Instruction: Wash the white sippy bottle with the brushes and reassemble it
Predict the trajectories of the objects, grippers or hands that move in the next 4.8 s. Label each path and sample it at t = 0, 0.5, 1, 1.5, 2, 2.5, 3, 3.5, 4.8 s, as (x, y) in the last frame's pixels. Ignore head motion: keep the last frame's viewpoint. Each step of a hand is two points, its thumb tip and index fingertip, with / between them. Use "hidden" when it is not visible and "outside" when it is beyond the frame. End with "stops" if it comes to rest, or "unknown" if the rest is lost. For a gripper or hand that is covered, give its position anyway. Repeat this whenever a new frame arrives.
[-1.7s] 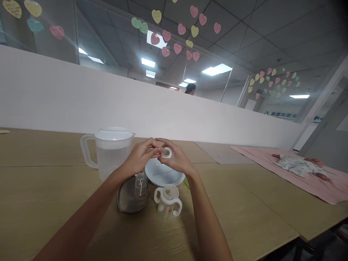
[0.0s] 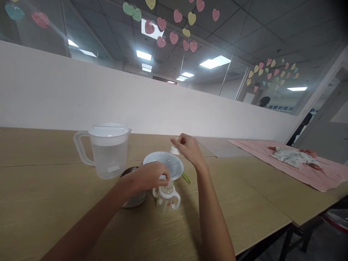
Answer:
white screw collar ring: (175, 150) (179, 171) (174, 176) (171, 177) (167, 181) stops
clear silicone nipple: (176, 145) (179, 165) (175, 171) (172, 171) (167, 175) (168, 175) (167, 174) (167, 175) (165, 176)
left hand: (167, 182)/(169, 185) (166, 184)/(167, 186) (165, 181)/(160, 187) (169, 184)/(170, 168) (162, 198)/(165, 180) (164, 198)/(168, 181) (163, 199)/(167, 182) (162, 199)/(167, 183) (159, 198)/(164, 182)
right hand: (173, 139)/(181, 146) (175, 163)/(179, 166) (176, 171)/(170, 165) (174, 174)/(168, 167) (169, 177)/(165, 169) (165, 173)/(164, 169) (161, 165)/(167, 173) (167, 172)/(164, 170) (163, 172)/(162, 172)

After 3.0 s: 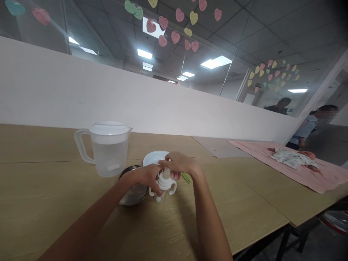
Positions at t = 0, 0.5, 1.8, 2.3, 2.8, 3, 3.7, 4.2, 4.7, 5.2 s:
clear dome bottle cap: (138, 182) (138, 182) (138, 182) (138, 182) (138, 182) (139, 177) (165, 173) stops
left hand: (161, 197)/(166, 181) (161, 198)/(166, 182) (158, 197)/(163, 181) (160, 197)/(164, 181) (146, 184)/(154, 166) (138, 181)/(146, 171) (165, 179)/(173, 164) (166, 182)/(170, 166) (164, 182)/(170, 165) (158, 184)/(166, 158)
right hand: (160, 164)/(166, 172) (166, 171)/(163, 169) (162, 171)/(161, 171) (166, 175)/(160, 169) (161, 177)/(161, 169) (160, 178)/(162, 169) (173, 172)/(174, 161) (170, 176)/(170, 163) (170, 175)/(169, 163) (173, 166)/(178, 159)

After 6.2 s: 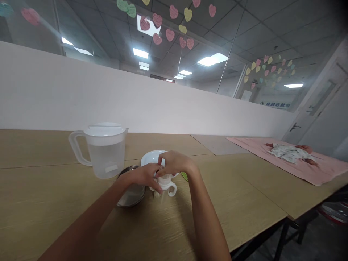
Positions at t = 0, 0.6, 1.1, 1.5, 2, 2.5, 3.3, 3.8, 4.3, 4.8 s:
white screw collar ring: (164, 179) (164, 179) (160, 179) (161, 180) (160, 180) (159, 181) (166, 151) (203, 128) (186, 137) (161, 144)
clear silicone nipple: hidden hidden (160, 173) (162, 173) hidden hidden (170, 146) (211, 128) (192, 134) (165, 141)
clear dome bottle cap: (165, 173) (166, 167) (169, 167) (170, 166) hidden hidden (168, 168) stops
thin straw with white disc: hidden hidden hidden hidden hidden hidden (157, 168) (159, 149) (156, 154) hidden
left hand: (163, 193)/(165, 179) (163, 194)/(162, 180) (159, 194)/(159, 178) (157, 196)/(161, 178) (156, 195)/(158, 181) (154, 196)/(156, 182) (156, 193)/(164, 171) (162, 153)/(158, 163) (156, 155)/(156, 155) (172, 150)/(168, 133)
right hand: (157, 178)/(160, 167) (163, 173)/(162, 158) (168, 166)/(168, 158) (167, 161)/(168, 162) (154, 182)/(160, 174) (154, 179)/(153, 175) (175, 144)/(169, 143) (217, 128)/(214, 127) (194, 131)/(192, 130) (167, 136)/(165, 135)

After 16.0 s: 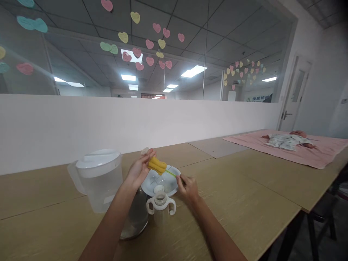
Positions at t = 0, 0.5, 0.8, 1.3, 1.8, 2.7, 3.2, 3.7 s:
clear silicone nipple: (145, 152) (148, 151) (145, 150) (145, 154) (121, 222) stops
yellow sponge brush with green handle: (166, 170) (169, 173) (168, 171) (166, 177) (171, 170) (174, 168) (176, 167) (172, 173)
left hand: (150, 155)/(152, 150) (152, 155)/(156, 149) (149, 154)/(154, 149) (150, 157)/(154, 156) (143, 190)/(140, 191) (158, 172)/(160, 171) (153, 166)/(157, 153) (155, 173)/(166, 158)
right hand: (179, 177)/(180, 184) (181, 177)/(184, 186) (180, 176)/(184, 186) (180, 180)/(185, 187) (183, 176)/(186, 184) (185, 175)/(187, 184) (186, 174)/(187, 183) (184, 177)/(187, 186)

